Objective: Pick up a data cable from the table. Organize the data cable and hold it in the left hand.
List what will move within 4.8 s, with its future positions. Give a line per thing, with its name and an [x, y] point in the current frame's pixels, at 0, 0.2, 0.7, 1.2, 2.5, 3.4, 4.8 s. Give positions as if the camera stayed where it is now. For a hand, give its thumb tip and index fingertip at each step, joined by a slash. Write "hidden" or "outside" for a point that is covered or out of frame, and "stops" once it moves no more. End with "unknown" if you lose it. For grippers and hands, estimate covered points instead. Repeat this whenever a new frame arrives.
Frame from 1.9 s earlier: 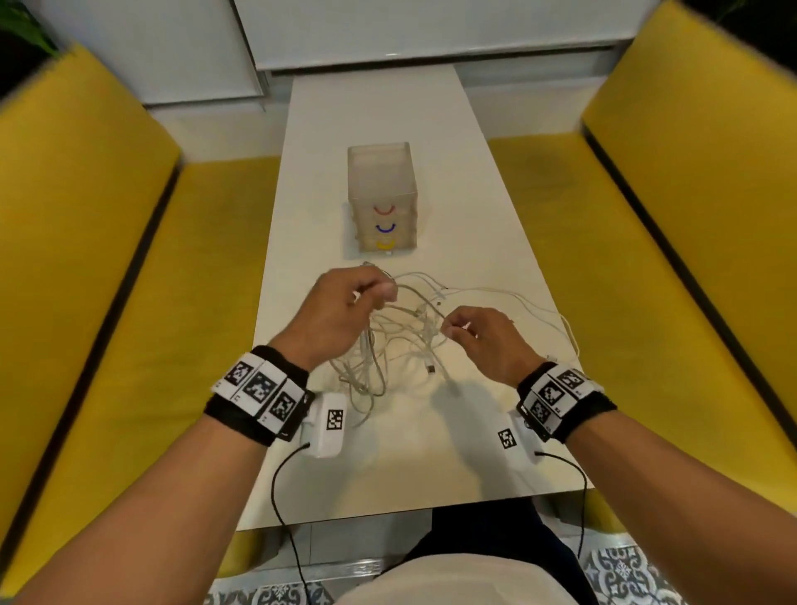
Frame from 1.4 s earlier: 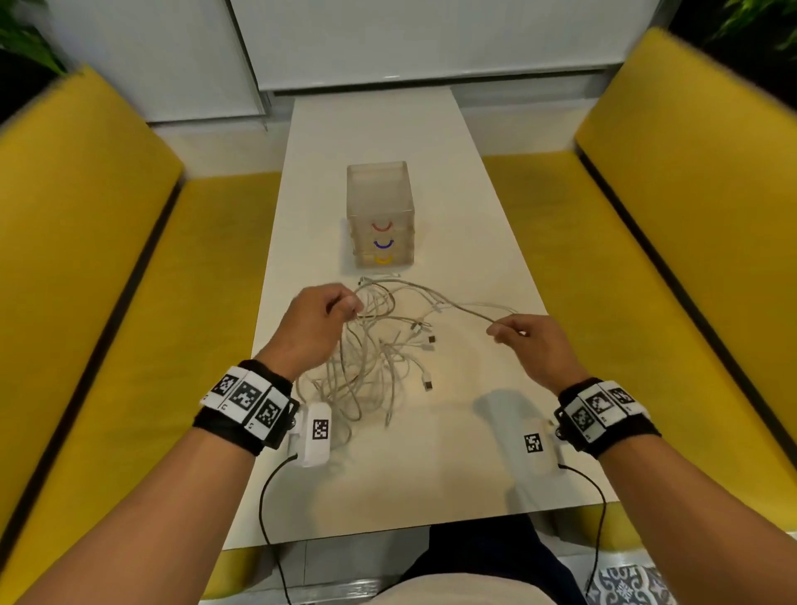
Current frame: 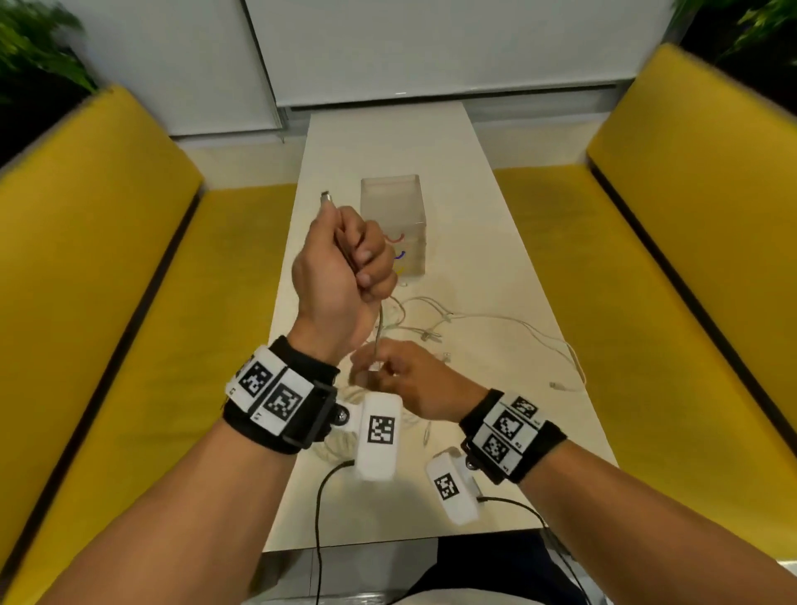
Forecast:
bunch of white data cables: [396, 331] [374, 359] [373, 345] [381, 376] [388, 366] [394, 390] [396, 358]
left hand: [333, 202]/[348, 247] [221, 156]/[260, 201] [186, 111]/[238, 164] [399, 283]/[391, 286] [289, 183]/[302, 236] [265, 212]/[304, 233] [353, 272]/[373, 269]
right hand: [360, 376]/[353, 375] [398, 386]/[395, 398] [354, 384]/[354, 361] [392, 327]/[389, 339] [446, 234]/[428, 245] [501, 437]/[498, 460] [449, 259]/[456, 259]

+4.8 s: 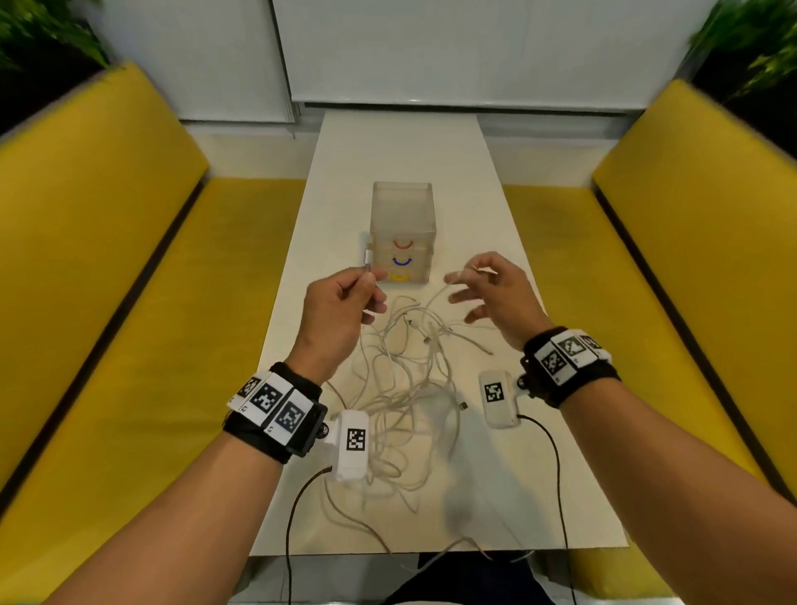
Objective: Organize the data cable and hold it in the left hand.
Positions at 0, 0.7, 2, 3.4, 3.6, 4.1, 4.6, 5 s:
left hand: [366, 277]/[386, 276] [386, 268]/[400, 273] [388, 242]/[370, 274] [365, 222]/[345, 251] [416, 269]/[402, 305] [348, 175]/[359, 196] [394, 224]/[396, 245] [359, 201]/[366, 236]
right hand: [461, 272]/[468, 272] [393, 262]/[400, 259] [413, 283]/[405, 300] [445, 266]/[435, 291] [406, 289]/[404, 311] [421, 353]/[420, 370] [405, 323]/[400, 279] [430, 293]/[414, 295]

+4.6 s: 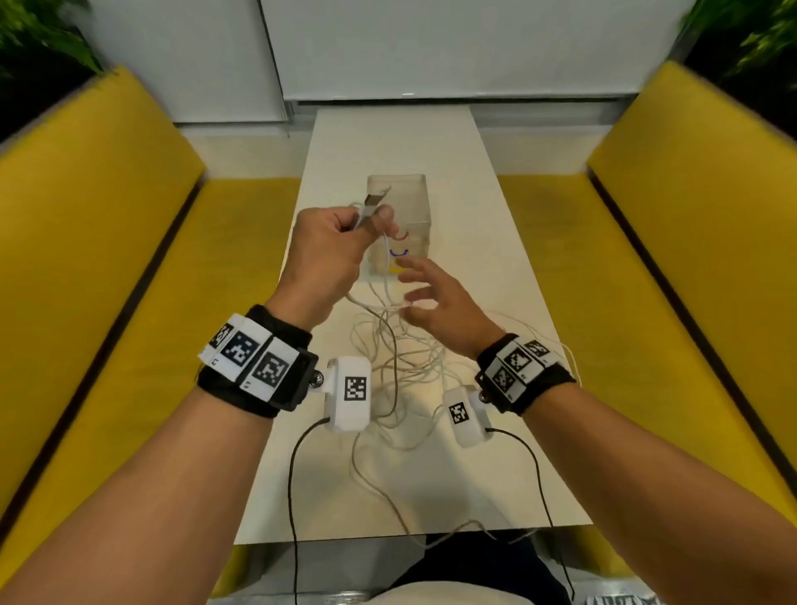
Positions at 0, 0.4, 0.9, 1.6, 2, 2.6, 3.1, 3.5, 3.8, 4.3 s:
bunch of white data cables: [396, 349] [396, 351] [400, 354] [397, 367] [398, 359] [412, 371] [408, 376] [408, 371] [413, 376] [407, 376]
left hand: [385, 210]/[388, 232] [349, 189]/[358, 224] [368, 204]/[380, 236] [265, 189]/[285, 190] [293, 208]/[312, 212] [340, 245]/[358, 251] [344, 273]/[360, 282] [352, 252]/[378, 266] [390, 232]/[413, 260] [354, 223]/[383, 257]
right hand: [401, 310]/[395, 267] [423, 278]/[409, 281] [419, 283]/[421, 287] [499, 556]/[521, 545] [462, 462]/[488, 478] [484, 384]/[500, 371] [495, 386]/[505, 380] [465, 248]/[457, 244] [413, 236]/[416, 232] [392, 310]/[386, 304]

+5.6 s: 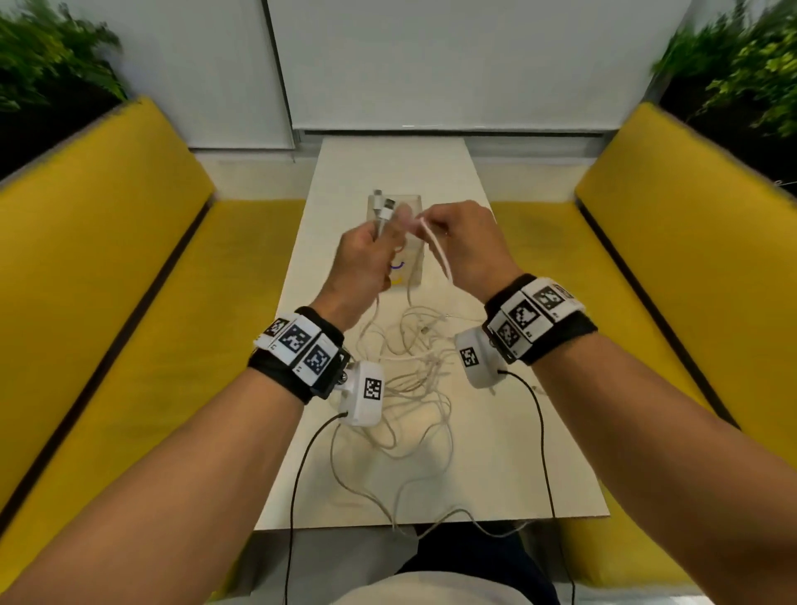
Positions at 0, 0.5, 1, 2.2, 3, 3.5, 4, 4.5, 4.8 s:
left hand: [408, 211]/[399, 244] [364, 189]/[364, 219] [329, 213]/[342, 219] [339, 262]/[346, 265] [375, 233]/[386, 251] [327, 200]/[342, 236] [328, 194]/[324, 223] [401, 235]/[402, 235] [374, 207]/[373, 213]
right hand: [414, 224]/[416, 244] [424, 282]/[429, 300] [469, 452]/[482, 450] [445, 334]/[443, 343] [377, 295]/[383, 318] [406, 305]/[405, 326] [430, 314]/[427, 322] [390, 261]/[382, 257] [404, 307]/[407, 317]

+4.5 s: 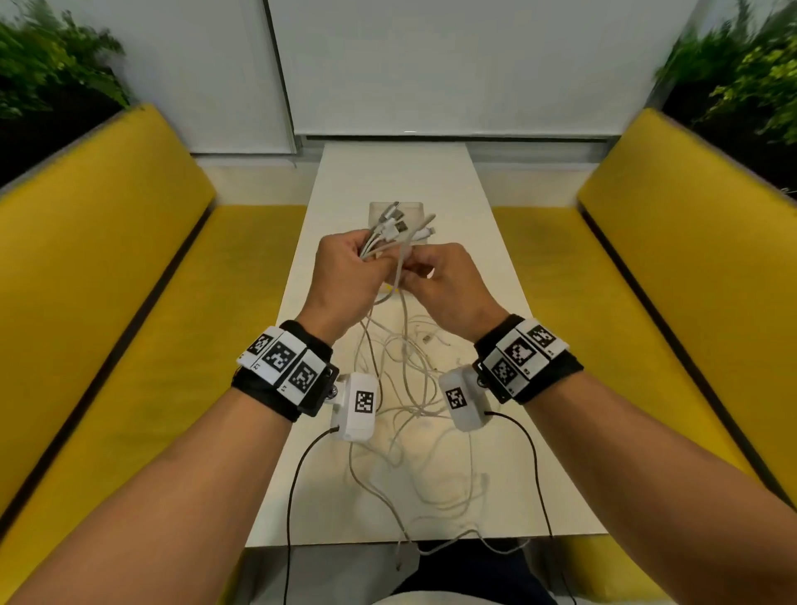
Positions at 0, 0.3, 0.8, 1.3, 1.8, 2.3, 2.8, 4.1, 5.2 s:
bunch of white data cables: [405, 374] [403, 374] [393, 375] [391, 373] [394, 376] [394, 388] [392, 391] [393, 393] [388, 369]
left hand: [403, 249]/[404, 249] [375, 221]/[374, 228] [305, 157]/[299, 174] [324, 245]/[313, 243] [336, 222]/[318, 245] [313, 212]/[315, 235] [303, 203]/[317, 234] [309, 264]/[316, 284] [339, 232]/[346, 249]
right hand: [392, 274]/[383, 270] [406, 320]/[409, 330] [445, 377]/[444, 383] [440, 310]/[435, 312] [441, 266]/[432, 263] [440, 402]/[442, 406] [443, 414]/[469, 395] [436, 324]/[440, 343] [394, 226]/[388, 218]

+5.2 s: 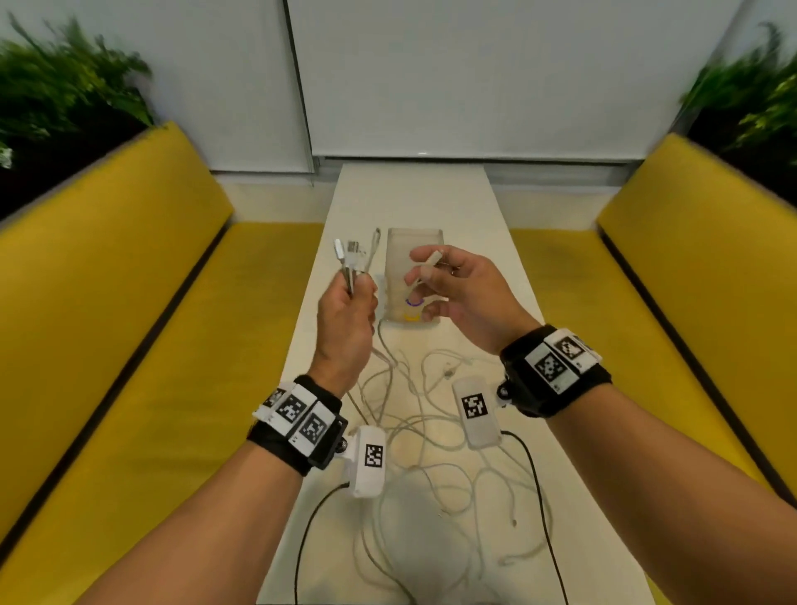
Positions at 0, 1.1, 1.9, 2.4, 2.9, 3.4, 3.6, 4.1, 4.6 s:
bunch of white data cables: [411, 424] [409, 433] [411, 440] [423, 451] [421, 449] [405, 438] [406, 448] [419, 446] [414, 429]
left hand: [362, 274]/[369, 292] [308, 240]/[327, 268] [342, 236]/[345, 268] [418, 291]/[420, 308] [408, 266]/[409, 290] [328, 192]/[338, 227] [315, 223]/[344, 263] [328, 259]/[340, 296] [321, 269]/[330, 308]
right hand: [421, 270]/[415, 260] [417, 391]/[414, 383] [424, 374]/[421, 385] [423, 335]/[428, 352] [404, 368]/[413, 397] [446, 435]/[440, 455] [457, 455]/[460, 480] [483, 382]/[481, 390] [464, 398]/[454, 384]

